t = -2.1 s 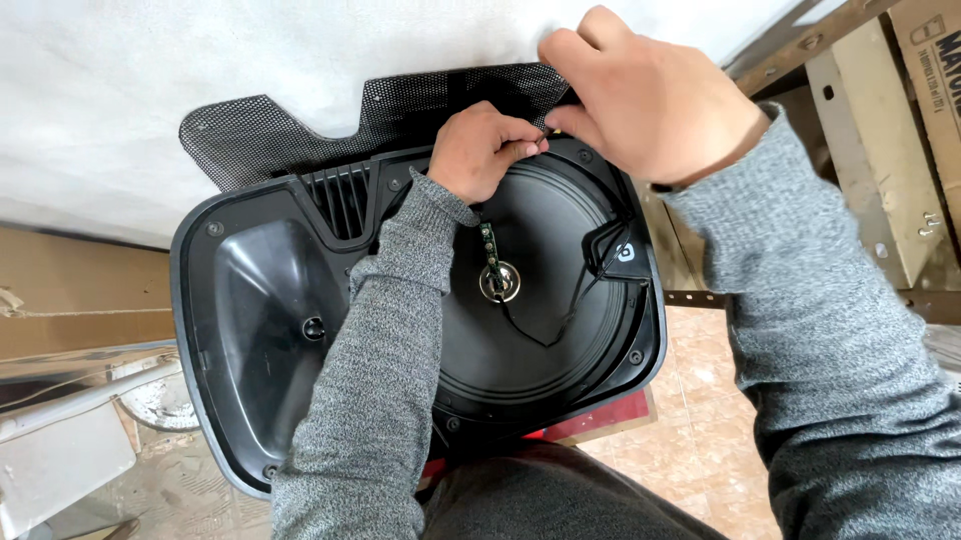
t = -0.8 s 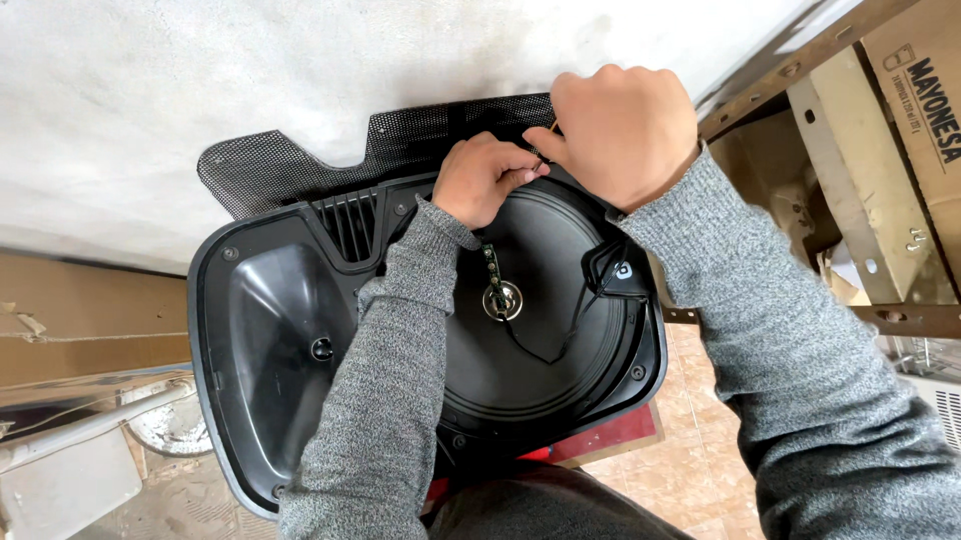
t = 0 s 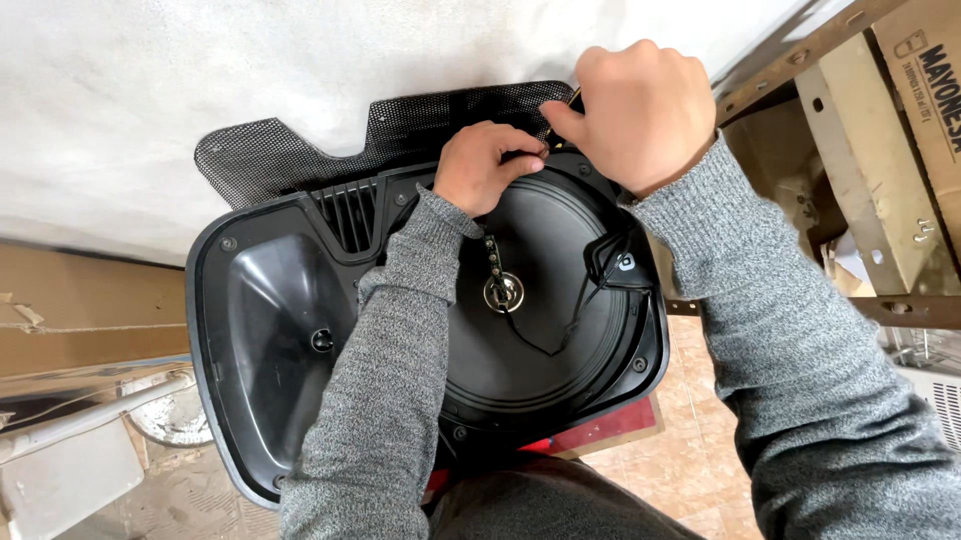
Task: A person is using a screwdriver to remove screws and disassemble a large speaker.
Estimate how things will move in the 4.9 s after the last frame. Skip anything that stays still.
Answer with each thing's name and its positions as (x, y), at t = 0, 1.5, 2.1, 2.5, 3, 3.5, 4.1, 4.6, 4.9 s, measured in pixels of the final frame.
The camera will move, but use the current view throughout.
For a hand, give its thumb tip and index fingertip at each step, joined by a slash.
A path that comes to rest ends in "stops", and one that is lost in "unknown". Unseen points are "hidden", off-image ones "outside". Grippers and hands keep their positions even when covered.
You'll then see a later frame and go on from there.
black and yellow screwdriver: (562, 123) (544, 151) (566, 134) (551, 153) (553, 129) (560, 136) (560, 130) (554, 149) (558, 136)
right hand: (550, 101)/(618, 113) (532, 120)/(592, 111) (579, 136)/(585, 127) (536, 137)/(596, 116) (558, 123)/(589, 116) (593, 131)/(562, 122) (548, 141)/(576, 103) (572, 152)/(567, 142) (551, 144)/(583, 138)

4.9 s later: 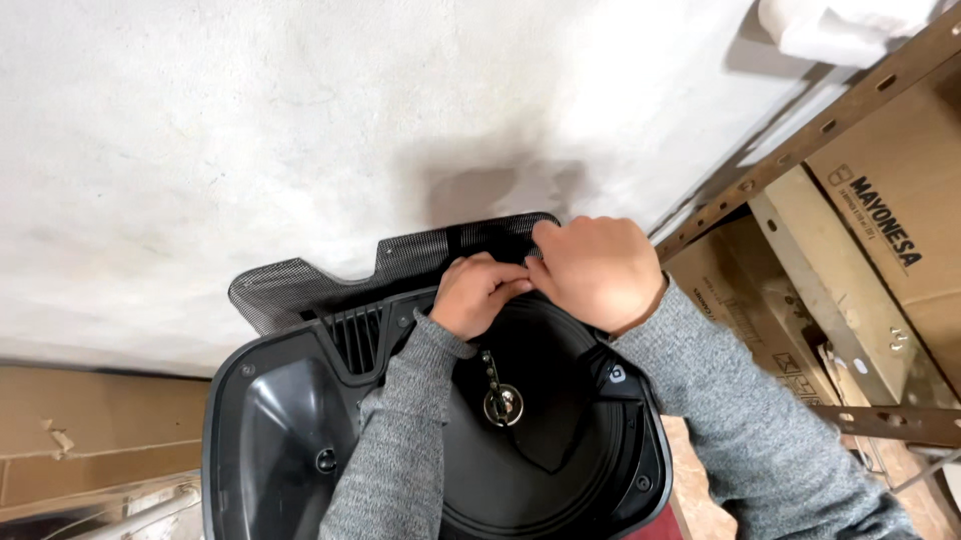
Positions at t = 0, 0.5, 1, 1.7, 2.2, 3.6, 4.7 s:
black and yellow screwdriver: (535, 258) (538, 269) (537, 272) (537, 275) (539, 279) (531, 264) (540, 275)
right hand: (528, 265)/(558, 258) (550, 275)/(551, 263) (542, 261)/(555, 263) (556, 265)/(553, 268) (550, 281)/(553, 282) (558, 267)/(532, 244) (548, 282)/(562, 273)

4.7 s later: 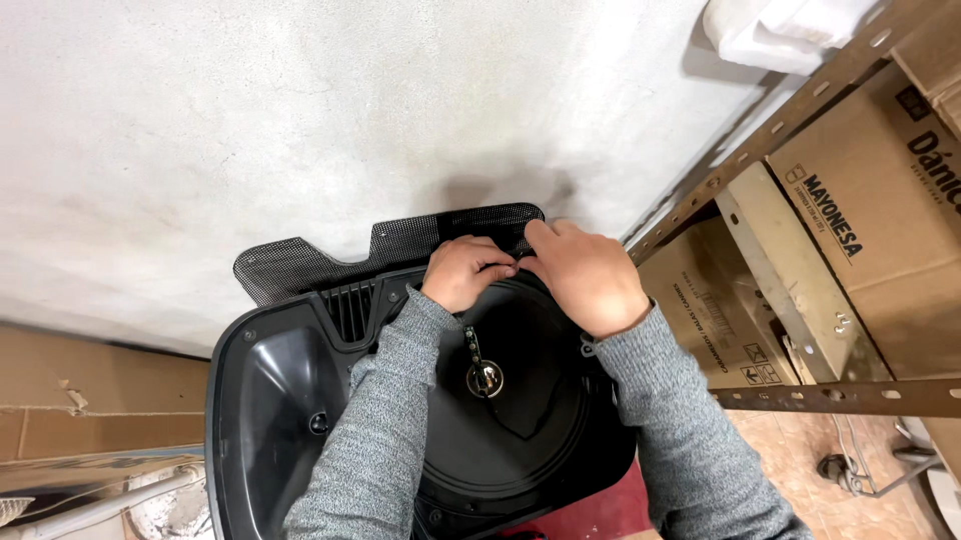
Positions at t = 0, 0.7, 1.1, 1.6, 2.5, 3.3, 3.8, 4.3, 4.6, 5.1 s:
black and yellow screwdriver: (522, 255) (508, 247) (521, 244) (516, 256) hidden hidden (511, 241) (510, 241) (511, 253) (519, 241)
right hand: (529, 262)/(542, 254) (512, 240)/(509, 239) (518, 247)/(525, 215) (537, 238)/(543, 238) (503, 245)/(531, 253) (499, 240)/(536, 240) (523, 253)/(526, 243) (504, 253)/(510, 224) (516, 241)/(514, 241) (520, 234)/(529, 229)

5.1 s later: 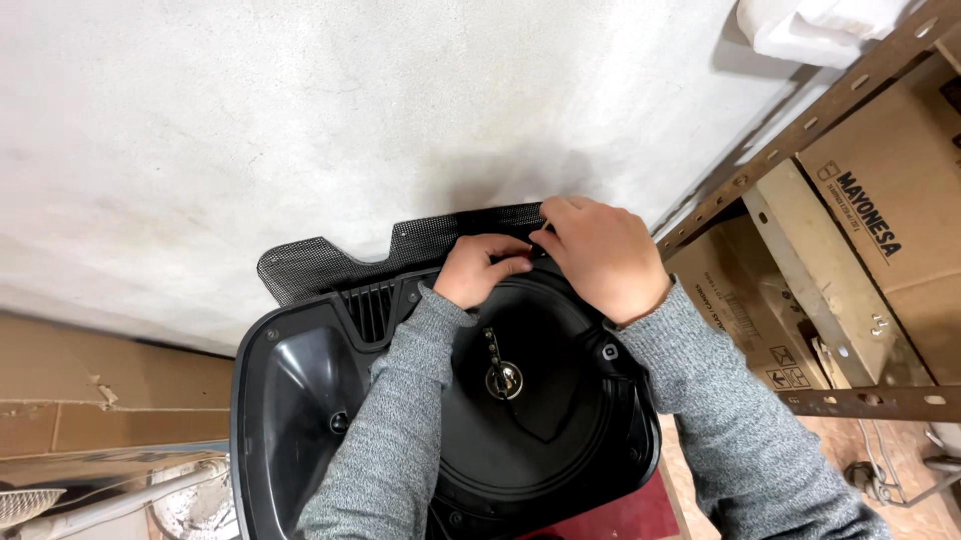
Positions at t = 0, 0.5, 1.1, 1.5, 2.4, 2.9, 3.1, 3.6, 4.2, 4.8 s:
black and yellow screwdriver: (541, 240) (569, 285) outside outside outside outside outside outside (666, 517) (660, 521)
left hand: (533, 259)/(534, 248) (515, 242)/(518, 272) outside/(475, 538) outside (498, 506)/(501, 489) outside outside (575, 481)/(584, 467) (571, 481)/(578, 480) (566, 476)/(574, 472)
right hand: (541, 234)/(550, 228) (584, 287)/(597, 263) outside outside outside outside outside outside/(734, 521) (673, 513)/(685, 489) (664, 516)/(677, 491)

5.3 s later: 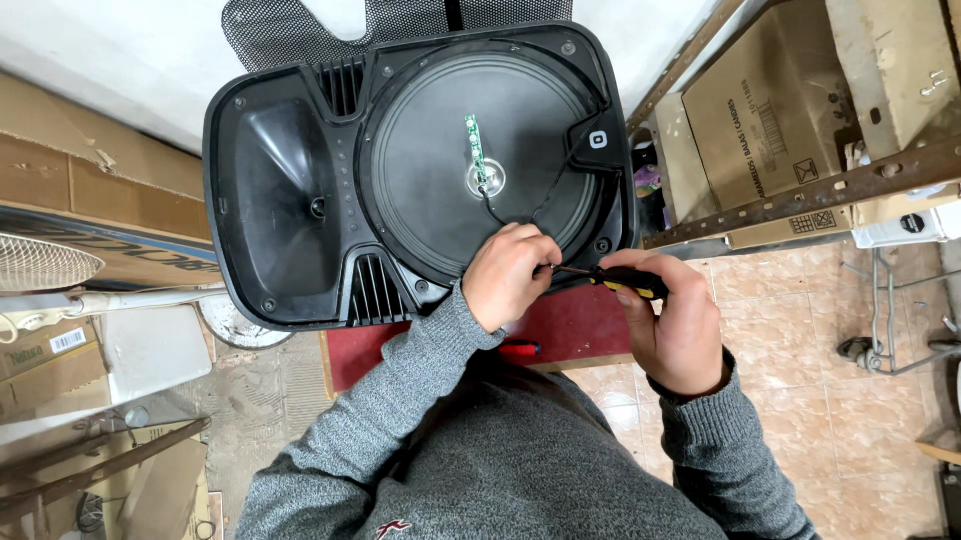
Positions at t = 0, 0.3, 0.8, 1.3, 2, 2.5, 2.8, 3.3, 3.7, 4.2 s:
black and yellow screwdriver: (619, 279) (617, 277) (609, 279) (607, 282) (602, 276) (597, 272) (590, 278) (589, 276) (597, 278) (592, 266)
right hand: (614, 275)/(637, 256) (611, 271)/(633, 252) (595, 274)/(618, 254) (583, 280)/(606, 255) (583, 277)/(608, 248) (579, 274)/(604, 244) (580, 284)/(590, 250) (595, 295)/(596, 255) (578, 275)/(644, 298) (580, 279)/(600, 204)

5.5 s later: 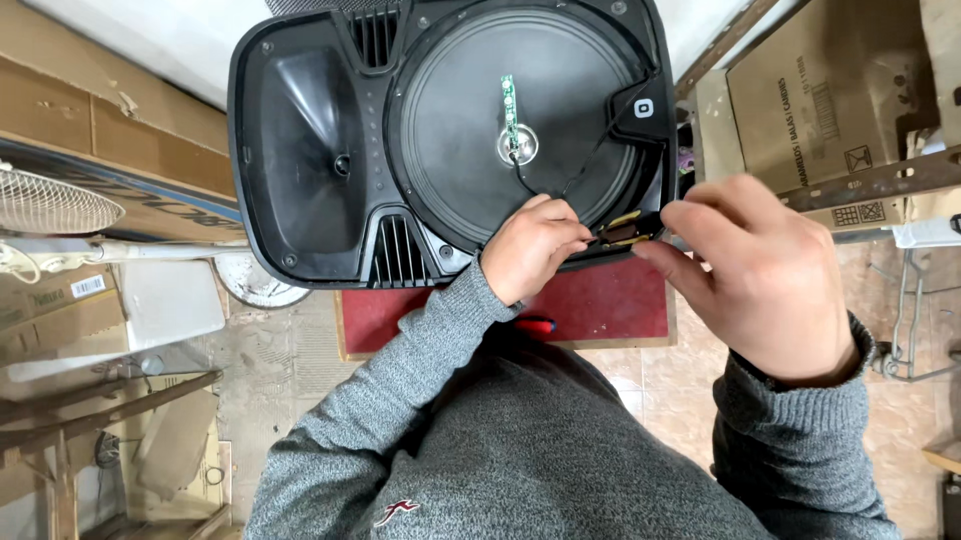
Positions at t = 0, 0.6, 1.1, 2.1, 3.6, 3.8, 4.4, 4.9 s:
black and yellow screwdriver: (629, 228) (633, 235) (638, 248) (640, 247) (638, 249) (644, 238) (613, 242) (616, 245)
right hand: (642, 238)/(675, 220) (634, 237)/(661, 212) (614, 269)/(707, 262) (647, 264)/(673, 231) (626, 260)/(665, 232) (636, 232)/(680, 232) (655, 247)/(627, 223) (606, 260)/(663, 259)

